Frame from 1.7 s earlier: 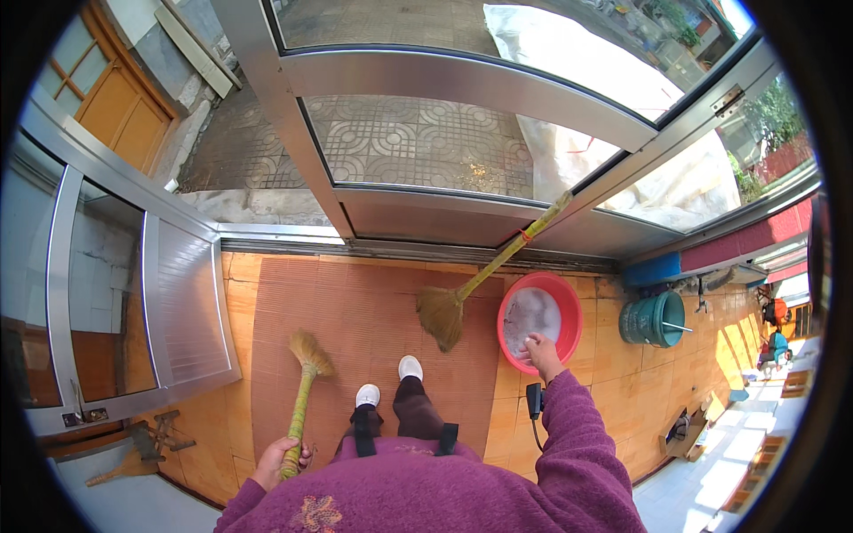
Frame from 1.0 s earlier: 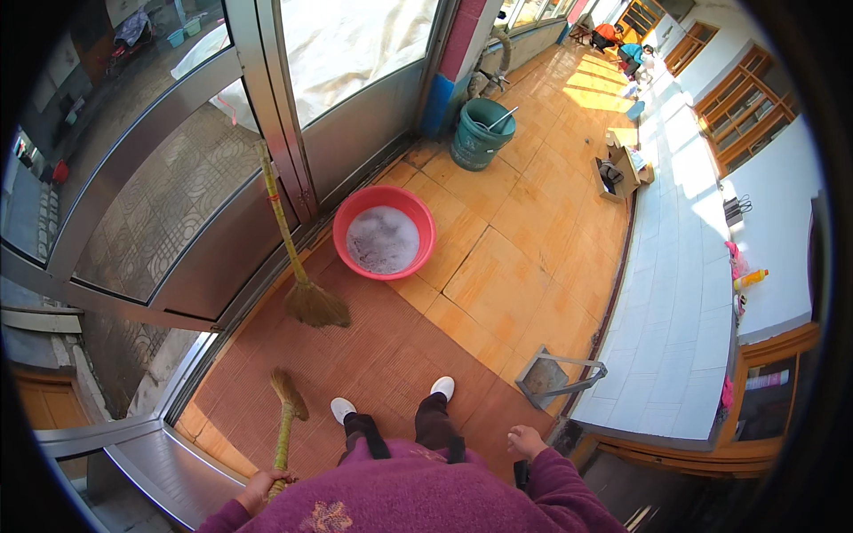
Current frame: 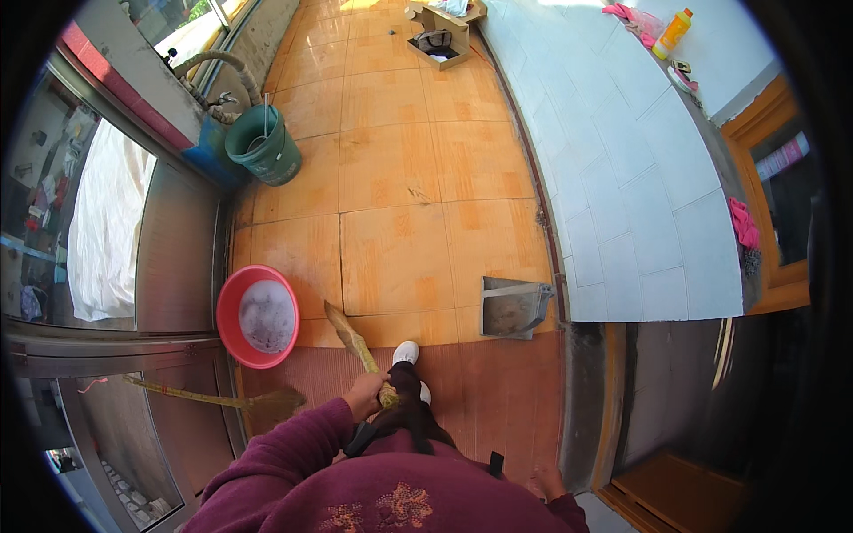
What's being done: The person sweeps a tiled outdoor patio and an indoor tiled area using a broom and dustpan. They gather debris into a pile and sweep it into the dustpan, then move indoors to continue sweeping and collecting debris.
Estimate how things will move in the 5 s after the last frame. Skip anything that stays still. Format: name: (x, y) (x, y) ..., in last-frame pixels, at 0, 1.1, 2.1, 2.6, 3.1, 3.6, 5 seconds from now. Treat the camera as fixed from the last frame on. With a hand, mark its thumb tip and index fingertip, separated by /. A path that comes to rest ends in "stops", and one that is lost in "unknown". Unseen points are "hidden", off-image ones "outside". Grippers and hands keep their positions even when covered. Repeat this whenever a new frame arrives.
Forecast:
straw broom with green wrapped handle: (360, 349) (499, 230) (489, 122) (525, 181) (530, 199) (534, 173) (524, 212)
left hand: (387, 372)/(387, 376) (530, 253)/(533, 261) (484, 149)/(477, 149) (492, 199)/(492, 192) (486, 198)/(491, 193) (487, 155)/(498, 153) (468, 206)/(479, 198)
right hand: (536, 468)/(533, 467) (547, 406)/(542, 407) (536, 317)/(551, 329) (524, 310)/(525, 320) (532, 307)/(533, 317) (529, 305)/(528, 317) (528, 303)/(526, 315)

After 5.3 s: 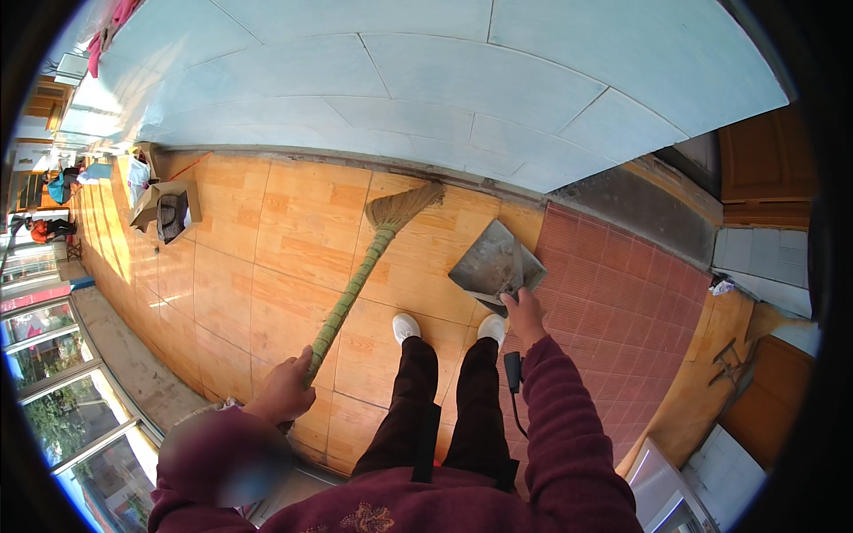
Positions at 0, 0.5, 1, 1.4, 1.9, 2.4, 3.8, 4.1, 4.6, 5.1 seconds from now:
straw broom with green wrapped handle: (361, 276) (339, 268) (342, 256) (353, 250) (320, 273) (396, 289) (366, 265) (374, 279) (370, 274) (377, 296)
gray metal long-handled dustpan: (497, 268) (498, 267) (497, 267) (496, 266) (492, 259) (492, 255) (494, 254) (497, 254) (509, 292) (501, 344)
left hand: (311, 388)/(308, 346) (277, 358)/(282, 320) (271, 340)/(280, 304) (286, 334)/(295, 297) (288, 379)/(280, 345) (365, 396)/(356, 363) (337, 372)/(330, 336) (324, 381)/(324, 345) (296, 365)/(303, 330) (295, 369)/(308, 336)
right hand: (502, 295)/(515, 297) (501, 295)/(515, 299) (503, 296)/(516, 297) (502, 296)/(515, 295) (502, 277)/(514, 278) (497, 278)/(508, 276) (495, 280)/(506, 281) (496, 286)/(507, 287) (511, 331)/(519, 328) (513, 373)/(518, 383)

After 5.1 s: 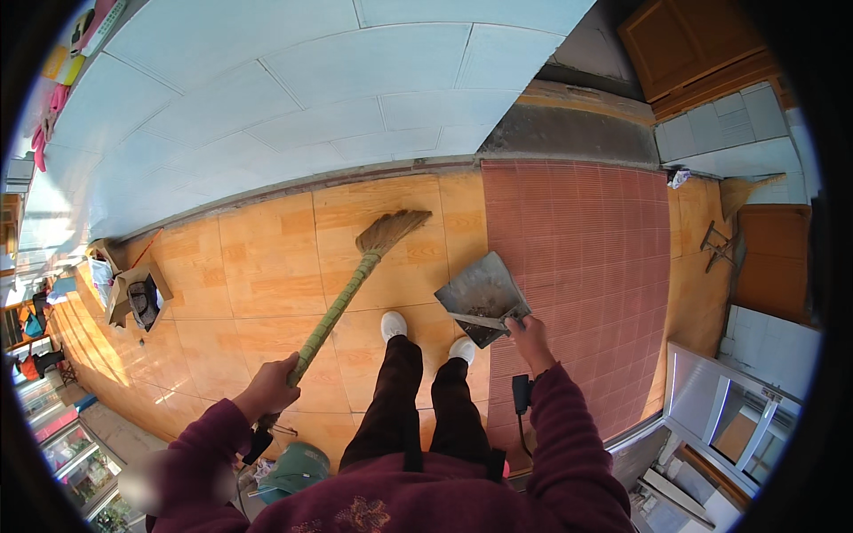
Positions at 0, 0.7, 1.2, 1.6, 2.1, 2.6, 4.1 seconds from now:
straw broom with green wrapped handle: (348, 290) (361, 285) (299, 305) (385, 331) (392, 330) (417, 341) (359, 286)
gray metal long-handled dustpan: (482, 298) (493, 309) (481, 298) (473, 288) (472, 290) (475, 293) (421, 262)
left hand: (297, 386)/(298, 351) (278, 352)/(292, 323) (293, 408)/(275, 383) (375, 429)/(359, 401) (343, 446)/(336, 412) (343, 447)/(339, 413) (386, 425)/(369, 402)
right hand: (505, 321)/(515, 330) (507, 347)/(512, 345) (488, 330)/(498, 326) (478, 321)/(488, 317) (481, 321)/(492, 319) (475, 319)/(486, 320) (506, 241)/(506, 240)

